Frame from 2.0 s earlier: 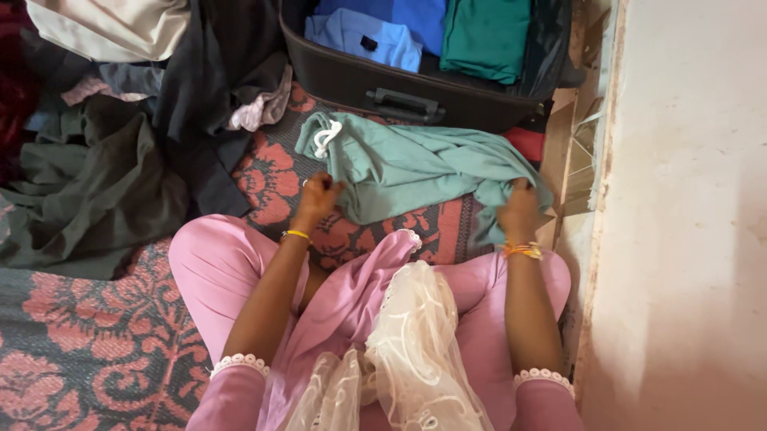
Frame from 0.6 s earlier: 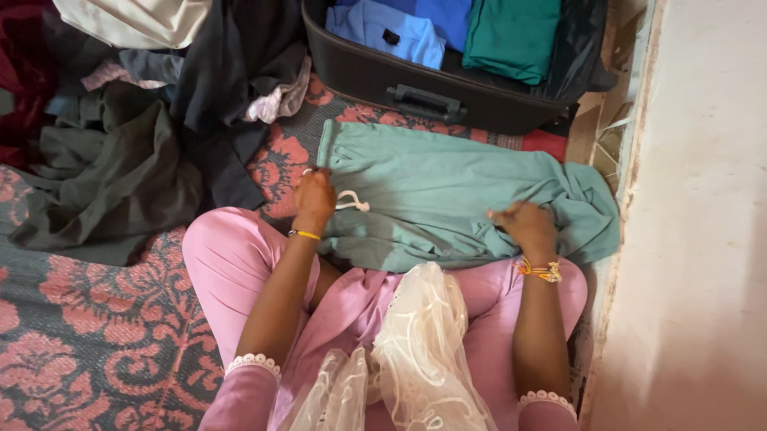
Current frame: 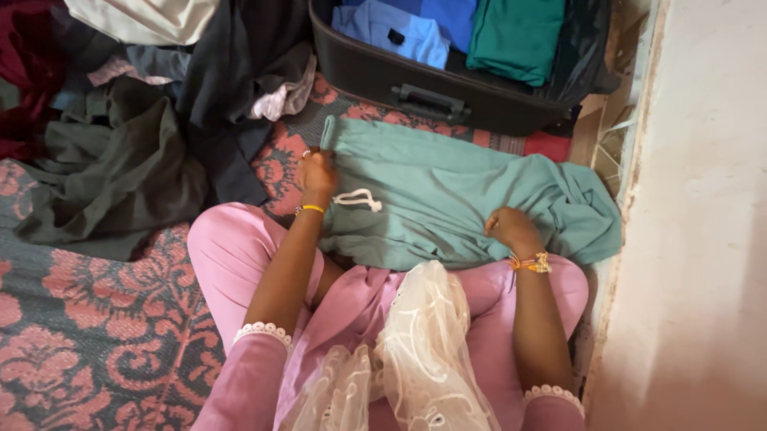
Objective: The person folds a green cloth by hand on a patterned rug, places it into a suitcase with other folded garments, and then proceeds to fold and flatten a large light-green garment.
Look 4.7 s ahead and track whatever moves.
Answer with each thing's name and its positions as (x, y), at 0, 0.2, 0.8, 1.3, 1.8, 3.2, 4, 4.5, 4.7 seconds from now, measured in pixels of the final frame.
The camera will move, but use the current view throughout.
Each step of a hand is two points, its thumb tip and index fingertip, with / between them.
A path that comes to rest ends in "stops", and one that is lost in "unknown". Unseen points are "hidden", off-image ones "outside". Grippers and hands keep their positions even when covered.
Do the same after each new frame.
left hand: (330, 166)/(332, 153) (337, 164)/(344, 147) (370, 208)/(372, 160) (375, 224)/(380, 217) (340, 147)/(328, 139) (371, 192)/(373, 150) (377, 167)/(368, 128) (388, 168)/(367, 124) (386, 170)/(367, 128)
right hand: (489, 228)/(487, 229) (472, 190)/(475, 189) (467, 161)/(479, 138) (458, 183)/(463, 170) (484, 170)/(485, 163) (444, 176)/(448, 153) (379, 159)/(380, 132) (463, 163)/(489, 139) (478, 166)/(507, 145)

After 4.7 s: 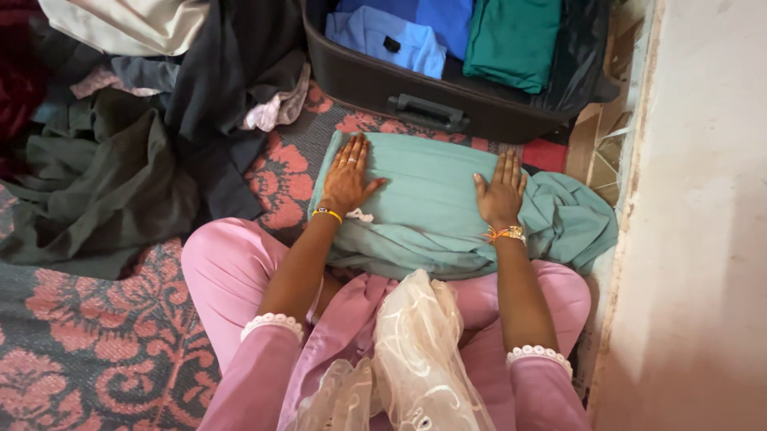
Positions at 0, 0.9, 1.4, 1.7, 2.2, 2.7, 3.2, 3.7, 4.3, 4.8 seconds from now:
light-green drawstring pants: (446, 205) (451, 206) (442, 207) (445, 205) (425, 197) (411, 187) (421, 189) stops
left hand: (384, 181)/(364, 139) (366, 187)/(358, 163) (386, 187)/(359, 141) (380, 177)/(351, 132) (335, 161)/(305, 118) (359, 177)/(322, 125) stops
right hand: (476, 175)/(504, 154) (414, 178)/(430, 148) (428, 175)/(451, 146) (473, 178)/(503, 156) (474, 162)/(480, 152) (582, 181)/(595, 173) (497, 207)/(502, 193) (510, 235)/(506, 224) (522, 181)/(528, 182) (534, 208)/(543, 198)

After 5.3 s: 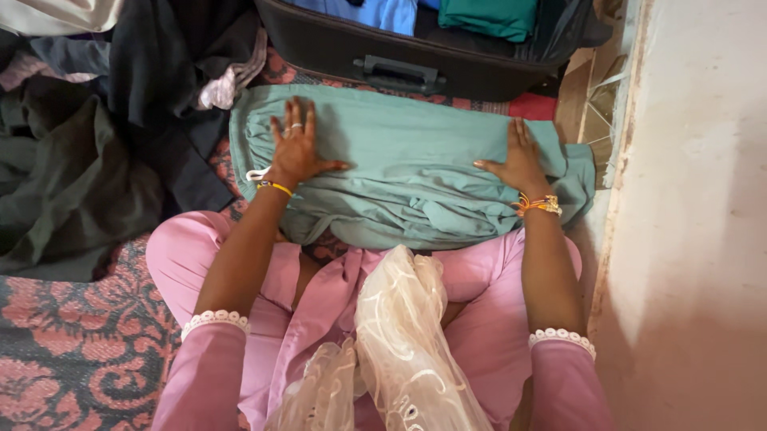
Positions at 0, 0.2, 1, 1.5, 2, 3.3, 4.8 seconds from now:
left hand: (344, 169)/(313, 102) (370, 177)/(372, 144) (380, 183)/(376, 133) (362, 156)/(345, 106) (304, 126)/(279, 92) (409, 243)/(411, 214) (407, 227)/(419, 216)
right hand: (477, 166)/(512, 119) (469, 177)/(484, 128) (463, 179)/(486, 118) (422, 221)/(423, 152) (429, 166)/(448, 125) (509, 150)/(490, 131) (371, 191)/(355, 161)

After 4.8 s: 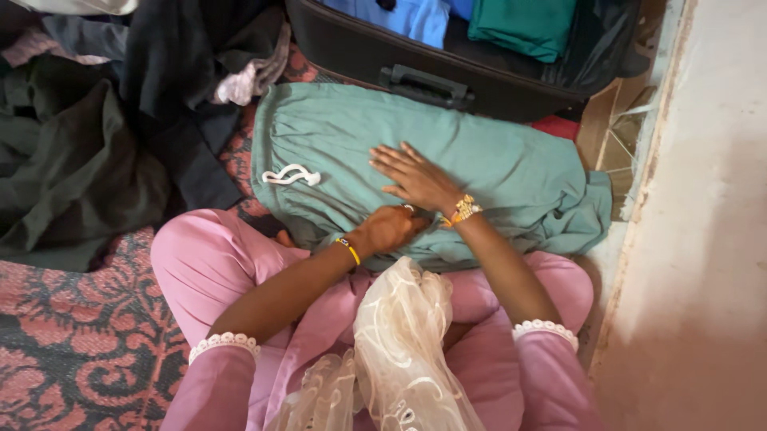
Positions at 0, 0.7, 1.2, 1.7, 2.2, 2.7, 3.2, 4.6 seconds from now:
light-green drawstring pants: (422, 174) (434, 170) (429, 174) (423, 171) (420, 173) (417, 171) (406, 171) (431, 174)
left hand: (417, 231)/(430, 221) (353, 238)/(349, 225) (345, 134)/(324, 98) (340, 130)/(308, 96) (347, 135)/(308, 93) (348, 133)/(332, 95) (374, 152)/(369, 126) (499, 242)/(507, 229)
right hand: (384, 192)/(372, 161) (335, 126)/(333, 90) (353, 134)/(366, 106) (397, 125)/(415, 100) (507, 147)/(535, 124) (563, 150)/(569, 152) (552, 150)/(562, 140) (715, 106)/(731, 115)

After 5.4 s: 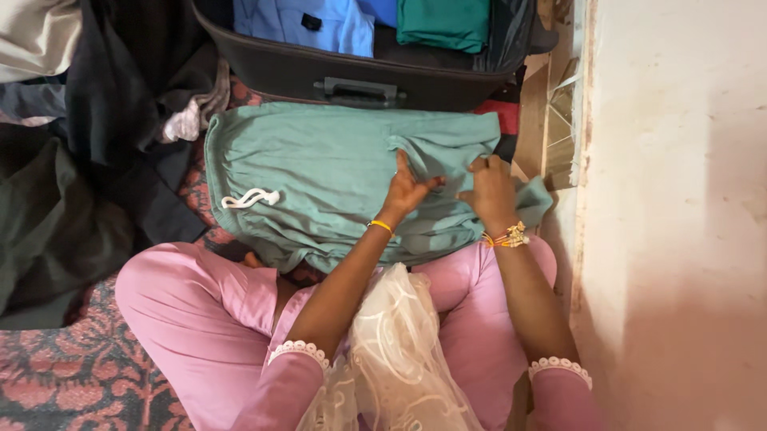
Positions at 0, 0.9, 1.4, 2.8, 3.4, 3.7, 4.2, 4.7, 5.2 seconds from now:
left hand: (439, 181)/(396, 150) (357, 171)/(345, 150) (464, 221)/(474, 210) (391, 121)/(386, 122) (411, 123)/(391, 128) (387, 116)/(383, 124) (402, 126)/(395, 123) (403, 209)/(387, 182) (384, 178)/(381, 180)
right hand: (467, 196)/(476, 172) (482, 218)/(489, 205) (510, 176)/(505, 177) (480, 197)/(491, 187) (486, 223)/(505, 193) (486, 225)/(506, 193) (491, 222)/(509, 194) (501, 219)/(511, 201) (486, 172)/(506, 160)

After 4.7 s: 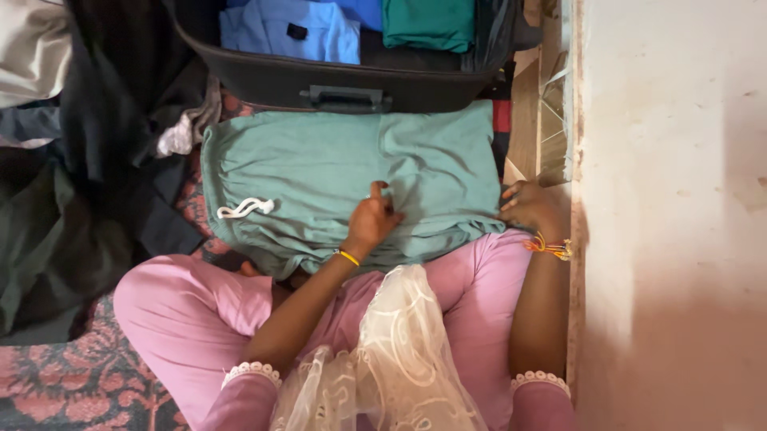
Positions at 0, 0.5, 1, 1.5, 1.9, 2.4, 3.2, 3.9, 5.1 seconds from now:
left hand: (400, 214)/(382, 187) (379, 183)/(377, 185) (388, 113)/(380, 112) (396, 232)/(387, 224) (401, 243)/(398, 232) (400, 237)/(389, 230) (388, 233)/(385, 226) (389, 247)/(395, 166) (476, 254)/(489, 241)
right hand: (500, 218)/(509, 199) (482, 172)/(503, 158) (452, 197)/(461, 132) (405, 174)/(405, 162) (368, 139)/(385, 124) (376, 129)/(371, 125) (463, 187)/(460, 173) (408, 204)/(415, 139) (513, 132)/(511, 111)

